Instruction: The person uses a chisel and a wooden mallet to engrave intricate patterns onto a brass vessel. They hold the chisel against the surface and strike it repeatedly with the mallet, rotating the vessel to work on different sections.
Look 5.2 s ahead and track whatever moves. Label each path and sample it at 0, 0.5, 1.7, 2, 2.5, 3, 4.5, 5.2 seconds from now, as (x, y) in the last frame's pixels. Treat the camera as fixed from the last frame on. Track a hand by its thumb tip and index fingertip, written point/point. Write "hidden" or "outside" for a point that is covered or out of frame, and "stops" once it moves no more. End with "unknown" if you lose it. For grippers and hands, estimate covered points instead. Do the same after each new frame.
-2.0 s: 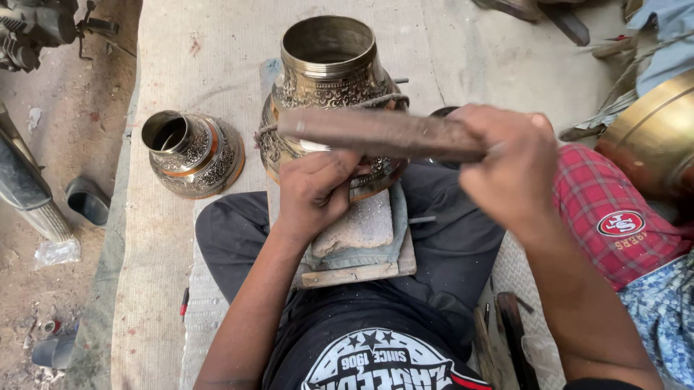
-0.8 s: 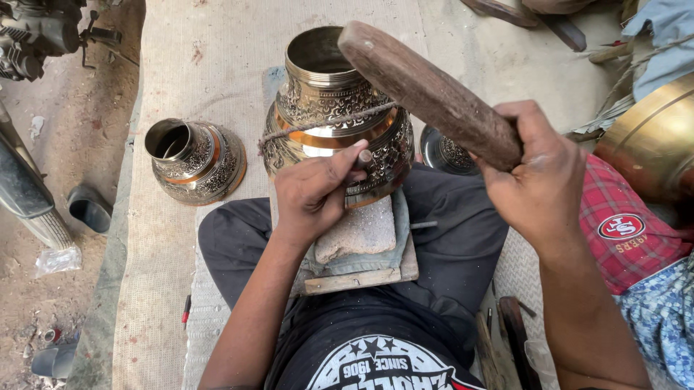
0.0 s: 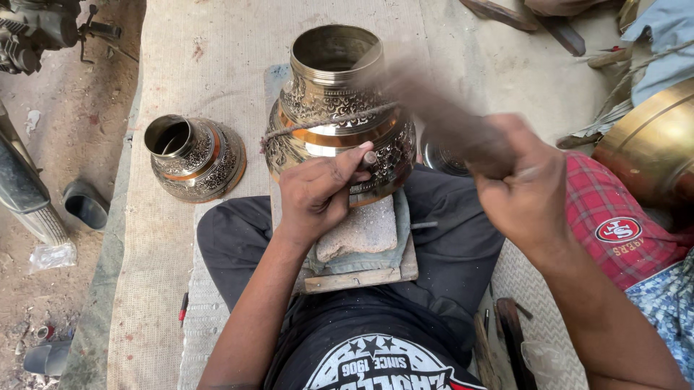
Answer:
wooden stick mallet: (445, 117) (419, 154) (445, 155) (500, 129) (582, 74) (450, 84) (452, 82) (511, 71)
small metal chisel: (365, 163) hidden (371, 167) (362, 165) (358, 154) (353, 155) (361, 147) (382, 152)
left hand: (343, 177)/(366, 145) (334, 178)/(358, 146) (354, 175)/(374, 152) (339, 176)/(363, 145) (345, 167)/(357, 134) (334, 170)/(351, 137) (339, 171)/(362, 124) (365, 167)/(390, 127)
right hand: (474, 157)/(476, 127) (491, 175)/(473, 141) (496, 183)/(491, 145) (471, 149)/(477, 132) (493, 130)/(521, 95) (485, 125)/(487, 91) (532, 143)/(515, 75) (533, 139)/(550, 85)

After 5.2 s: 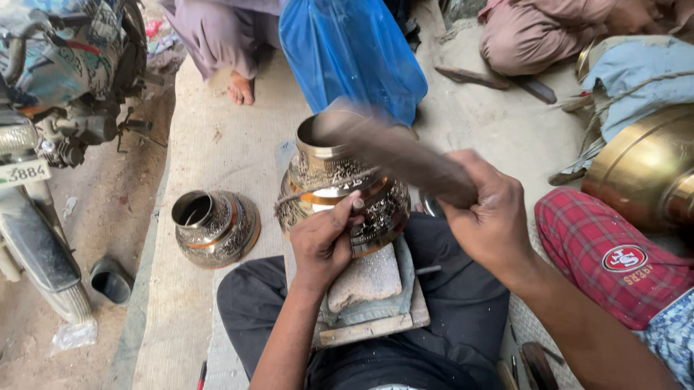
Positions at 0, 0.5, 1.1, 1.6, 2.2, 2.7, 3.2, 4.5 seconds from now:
wooden stick mallet: (412, 160) (425, 190) (379, 170) (309, 188) (332, 195) (356, 208) (326, 205) (357, 181)
small metal chisel: (356, 209) (294, 211) (290, 228) (299, 228) (311, 228) (312, 229) (314, 230) (310, 211)
left hand: (347, 219)/(356, 193) (305, 223)/(287, 199) (290, 232)/(286, 213) (304, 227)/(299, 212) (314, 228)/(313, 214) (322, 227)/(316, 214) (312, 235)/(316, 220) (301, 224)/(308, 198)
right hand: (434, 194)/(431, 166) (437, 232)/(441, 208) (391, 215)/(401, 192) (372, 195)/(343, 164) (384, 200)/(362, 181) (401, 201)/(375, 187) (380, 215)/(366, 199) (403, 188)/(384, 173)

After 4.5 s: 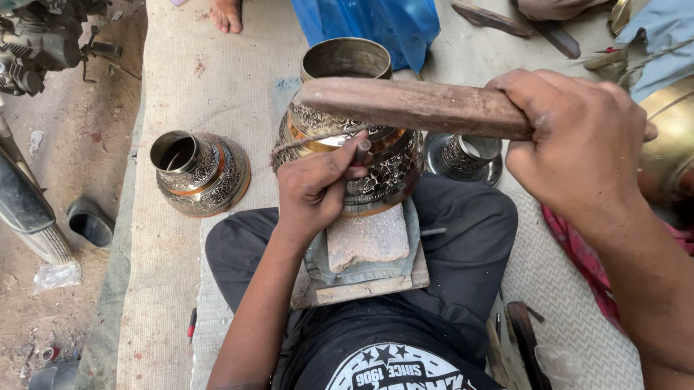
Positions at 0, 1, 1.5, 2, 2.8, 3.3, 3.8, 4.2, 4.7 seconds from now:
wooden stick mallet: (445, 109) (433, 100) (464, 86) (435, 122) (573, 60) (488, 103) (482, 105) (493, 107) (552, 85)
small metal chisel: (361, 153) (368, 143) (376, 145) (388, 138) (407, 127) (427, 124) (435, 116) (451, 116) (461, 113)
left hand: (342, 170)/(364, 133) (349, 158)/(374, 124) (357, 159)/(383, 127) (358, 158)/(386, 136) (387, 146)/(416, 108) (412, 140)/(435, 106) (425, 127)/(447, 100) (436, 120)/(470, 99) (446, 126)/(477, 98)
right hand: (522, 124)/(499, 97) (488, 114)/(474, 83) (484, 115)/(484, 84) (498, 123)/(479, 106) (527, 98)/(548, 60) (542, 129)/(528, 109) (540, 115)/(527, 100) (549, 118)/(541, 100) (555, 111)/(568, 91)

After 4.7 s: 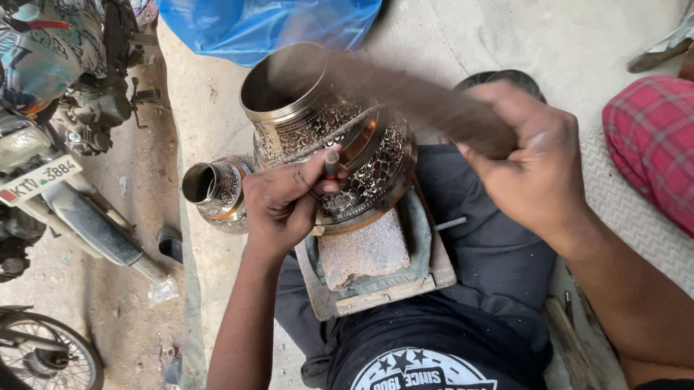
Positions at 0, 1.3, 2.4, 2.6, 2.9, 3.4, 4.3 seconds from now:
wooden stick mallet: (434, 106) (554, 70) (546, 108) (536, 120) (464, 156) (464, 159) (527, 164)
small metal chisel: (331, 166) (374, 150) (388, 158) (387, 159) (394, 161) (400, 162) (408, 174)
left hand: (326, 180)/(334, 150) (347, 176)/(379, 131) (364, 175)/(400, 141) (363, 176)/(398, 143) (368, 177)/(403, 144) (366, 181)/(404, 147) (381, 187)/(418, 159)
right hand: (452, 137)/(453, 113) (526, 113)/(541, 80) (510, 165)/(526, 149) (507, 170)/(526, 153) (522, 181)/(517, 158) (526, 193)/(516, 167) (511, 177)/(528, 153)

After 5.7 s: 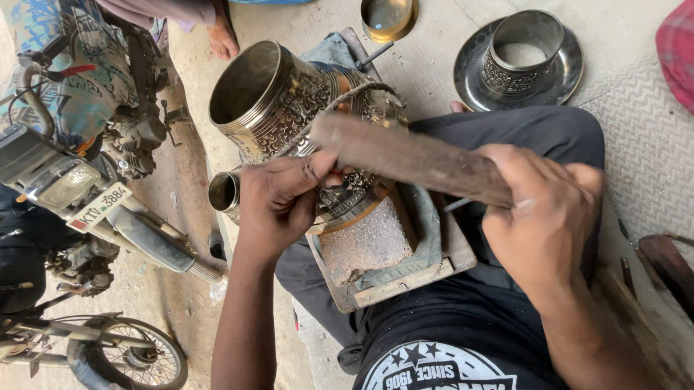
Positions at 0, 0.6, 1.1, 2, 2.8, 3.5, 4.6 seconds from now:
wooden stick mallet: (428, 163) (522, 130) (419, 172) (347, 235) (351, 238) (347, 241) (359, 294)
small metal chisel: hidden (315, 179) (230, 210) (210, 260) (192, 272) (196, 275) (205, 276)
left hand: (319, 174)/(344, 141) (282, 199)/(313, 163) (237, 217)/(220, 196) (212, 269)/(205, 259) (194, 278)/(187, 272) (191, 283)/(194, 274) (201, 284)/(199, 281)
right hand: (500, 189)/(485, 157) (435, 195)/(455, 157) (403, 223)/(413, 196) (314, 248)/(322, 226) (318, 254)/(322, 240) (330, 256)/(332, 244) (315, 280)/(324, 272)

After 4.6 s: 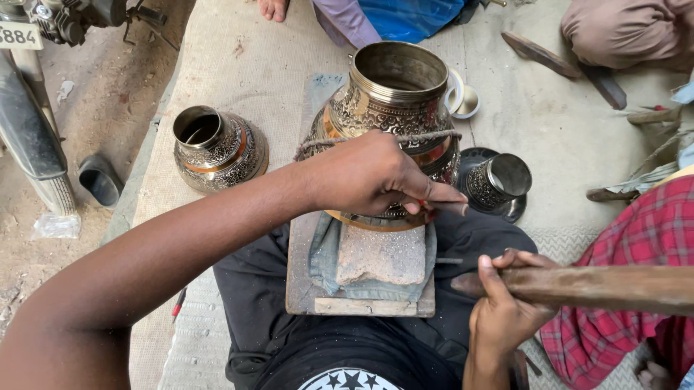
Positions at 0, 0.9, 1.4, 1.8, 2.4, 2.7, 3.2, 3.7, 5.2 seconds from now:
wooden stick mallet: (591, 287) (526, 225) (630, 251) (615, 246) (592, 246) (528, 241) (484, 226) (502, 276) (468, 244)
small metal chisel: (444, 206) (491, 205) (504, 206) (501, 207) (493, 211) (478, 210) (434, 226) (408, 227) (411, 222)
left hand: (412, 210)/(434, 207) (459, 208)/(469, 206) (469, 210)/(512, 203) (463, 208)/(477, 210) (449, 206)/(499, 209) (447, 212)/(483, 205) (407, 231)/(439, 224) (386, 220)/(412, 221) (384, 218)/(413, 220)
right hand: (489, 260)/(529, 258) (512, 247)/(533, 233) (519, 250)/(548, 238) (512, 252)/(541, 237) (496, 256)/(524, 240) (486, 257)/(512, 241) (451, 252)/(470, 242) (455, 245)/(460, 248) (438, 243)/(456, 238)

